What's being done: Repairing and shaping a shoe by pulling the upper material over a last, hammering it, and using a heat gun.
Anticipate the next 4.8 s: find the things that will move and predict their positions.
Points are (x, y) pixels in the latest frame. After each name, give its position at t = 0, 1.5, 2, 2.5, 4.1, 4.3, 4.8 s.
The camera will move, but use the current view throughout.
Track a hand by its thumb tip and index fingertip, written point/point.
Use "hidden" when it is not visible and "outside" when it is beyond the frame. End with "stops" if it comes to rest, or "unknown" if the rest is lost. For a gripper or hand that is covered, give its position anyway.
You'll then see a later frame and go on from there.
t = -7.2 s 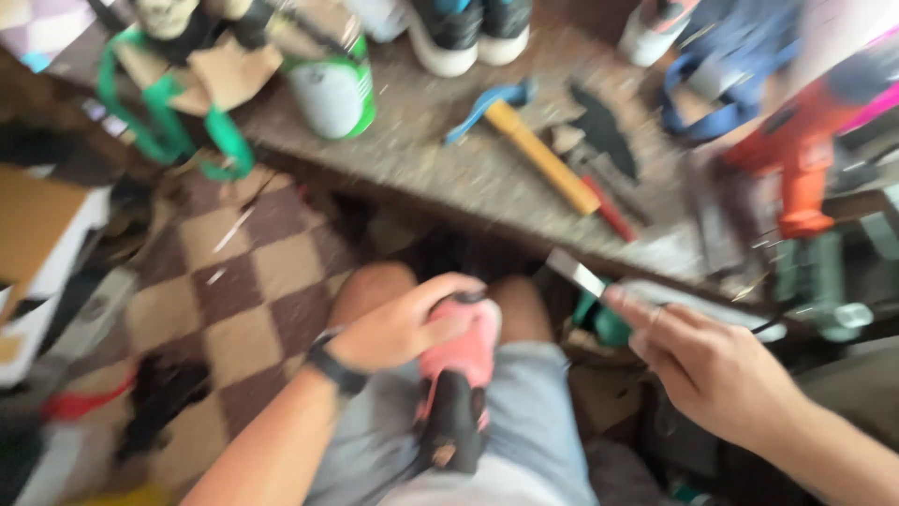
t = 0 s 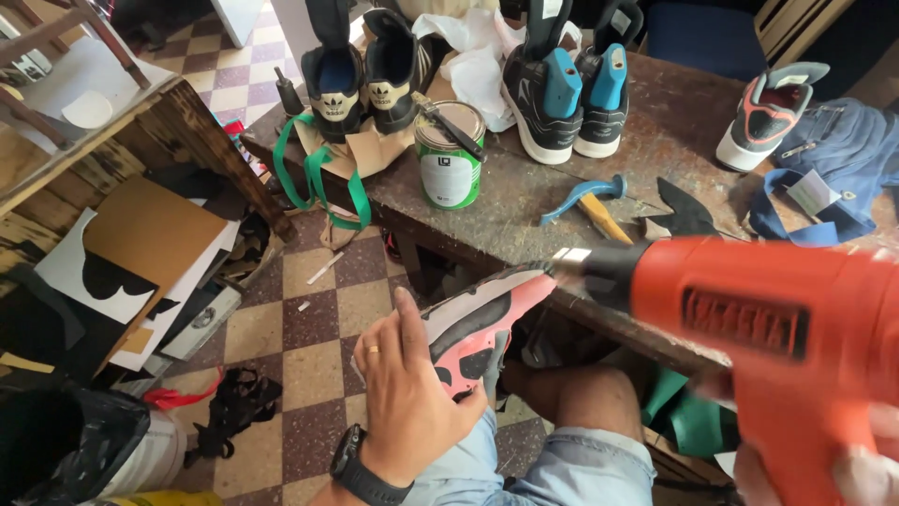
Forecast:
pink and black sneaker: (471, 335) (475, 368) (480, 344) (466, 334) (481, 431) (489, 427) (522, 411)
orange heat gun: hidden hidden (825, 321) (804, 319) outside outside outside
left hand: (475, 378)/(400, 291) (439, 401)/(471, 354) (484, 396)/(401, 292) (477, 374)/(398, 298) (496, 351)/(518, 327) (488, 404)/(522, 409) (535, 402)/(538, 365)

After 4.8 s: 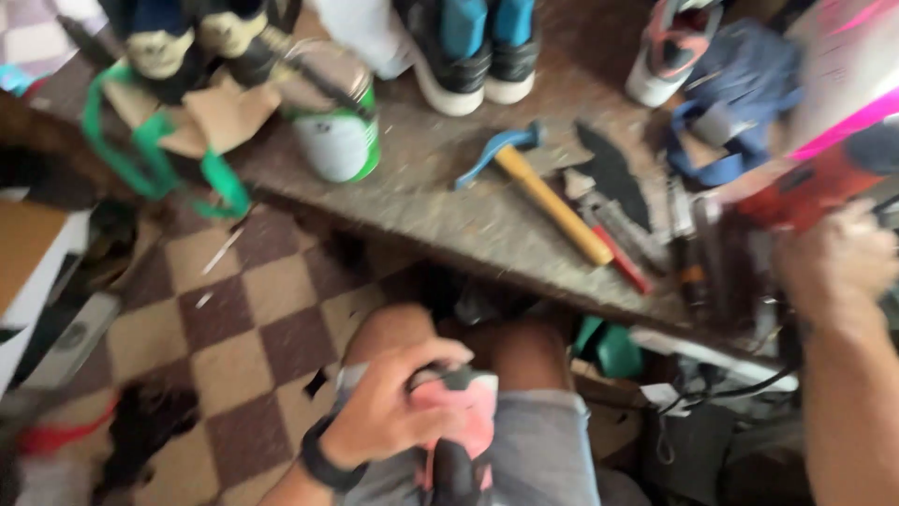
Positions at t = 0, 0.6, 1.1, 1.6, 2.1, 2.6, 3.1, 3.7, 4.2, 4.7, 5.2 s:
pink and black sneaker: (455, 429) (475, 465) (490, 457) (503, 453) (518, 456) (510, 465) (510, 480) (487, 449) (458, 442) (481, 445) (483, 454)
orange heat gun: (822, 183) (798, 251) stops
left hand: (467, 418)/(467, 368) (514, 410)/(507, 381) (527, 393)/(512, 360) (523, 394)/(505, 353) (517, 393)/(527, 380) (516, 383)/(512, 408) (539, 398)/(508, 430) (471, 387)/(479, 381) (459, 374)/(436, 368) (478, 380)/(471, 372) (487, 391)/(480, 398)
right hand: (781, 226)/(825, 220) (522, 393)/(511, 387) (543, 360)/(536, 365) (538, 360)/(529, 367) (548, 349)/(543, 367) (536, 377)/(535, 368) (541, 344)/(542, 367) (525, 383)/(504, 371) (466, 383)/(462, 361) (495, 363)/(479, 369) (498, 362)/(480, 377)

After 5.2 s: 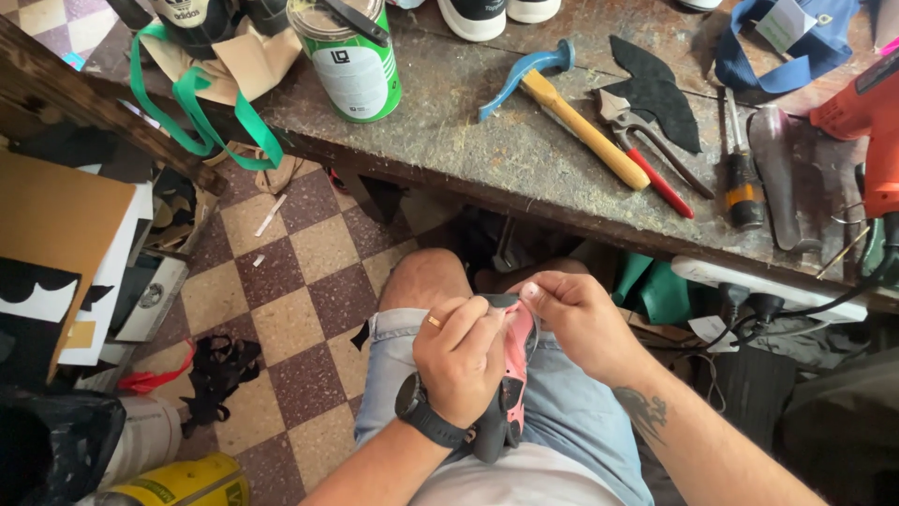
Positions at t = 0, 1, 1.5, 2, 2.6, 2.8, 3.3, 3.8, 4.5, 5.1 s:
pink and black sneaker: (508, 372) (488, 364) (490, 363) (531, 375) (504, 368) (491, 357) (482, 354) (472, 356) (494, 351) (510, 363)
red-handled pliers: (646, 149) (641, 145) (689, 282) (645, 366) (582, 349) (550, 342) (511, 322) (494, 320) (556, 326) (579, 330)
left hand: (509, 309)/(503, 316) (486, 310)/(504, 274) (481, 297)/(504, 280) (555, 301)/(531, 320) (524, 298)/(522, 283) (501, 292)/(505, 286) (462, 265)/(471, 270) (448, 257)/(434, 297) (481, 274)/(480, 301) (510, 293)/(530, 280)
right hand: (524, 288)/(506, 304) (661, 196)/(655, 144) (674, 351)/(648, 337) (715, 426)/(624, 400) (633, 406)/(578, 387) (597, 398)/(553, 381) (557, 374)/(530, 364) (533, 370)/(520, 353) (612, 374)/(542, 352) (649, 378)/(599, 381)

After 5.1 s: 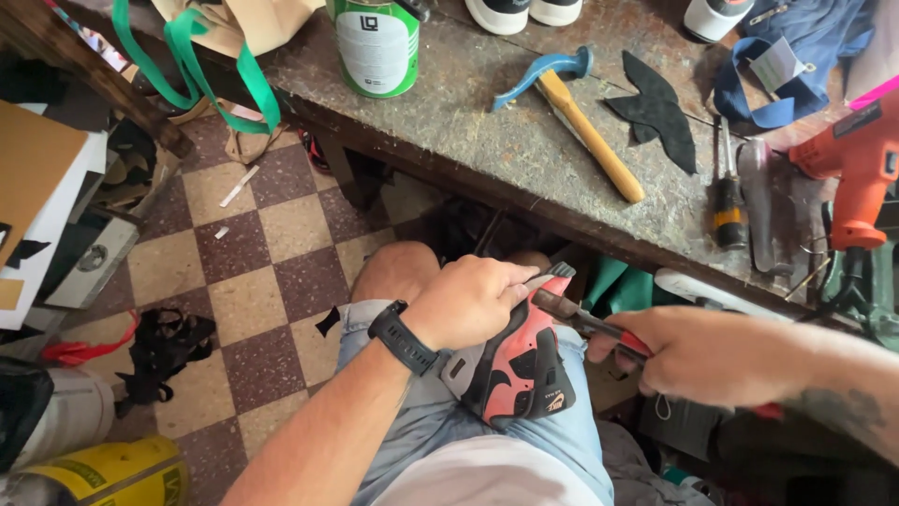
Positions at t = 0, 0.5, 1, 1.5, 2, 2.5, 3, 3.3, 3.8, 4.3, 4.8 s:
pink and black sneaker: (514, 354) (490, 346) (492, 347) (506, 354) (512, 348) (503, 348) (472, 331) (473, 332) (479, 336) (493, 340) (485, 341)
red-handled pliers: (597, 326) (522, 320) (525, 324) (562, 335) (598, 320) (576, 313) (500, 300) (498, 303) (516, 306) (564, 297) (528, 308)
left hand: (523, 286)/(539, 275) (486, 259)/(494, 263) (493, 254)/(496, 264) (522, 267)/(524, 272) (524, 270)/(526, 252) (526, 284)/(527, 255) (467, 231)/(467, 230) (467, 231)/(466, 232) (479, 260)/(485, 239) (493, 259)/(511, 255) (487, 254)/(488, 249)
right hand: (661, 376)/(607, 377) (561, 372)/(552, 372) (565, 376)/(551, 369) (606, 394)/(587, 386) (656, 369)/(606, 367) (633, 360)/(604, 363) (524, 349)/(533, 352) (524, 355)/(534, 353) (543, 352)/(532, 345) (618, 334)/(602, 337) (573, 356)/(552, 357)

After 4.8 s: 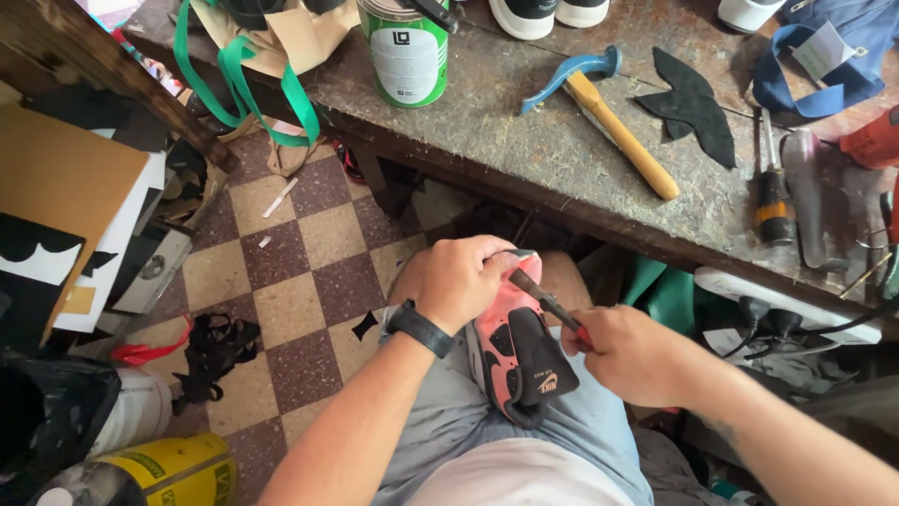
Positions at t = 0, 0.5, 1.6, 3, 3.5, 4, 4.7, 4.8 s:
pink and black sneaker: (514, 342) (502, 336) (509, 346) (479, 328) (489, 297) (515, 304) (501, 326) (482, 314)
red-handled pliers: (556, 309) (530, 309) (567, 314) (498, 318) (530, 343) (570, 329) (532, 321) (507, 315)
left hand: (515, 256)/(515, 251) (495, 239)/(499, 252) (512, 274)/(524, 265) (475, 254)/(480, 265) (483, 262)/(485, 266) (521, 281)/(519, 274) (484, 274)/(485, 279) (464, 260)/(468, 269)
right hand: (604, 356)/(583, 358) (563, 360)/(561, 356) (623, 358)/(582, 361) (531, 375)/(529, 360) (574, 396)/(518, 370) (636, 373)/(637, 365) (581, 372)/(548, 375) (548, 364)/(533, 371)

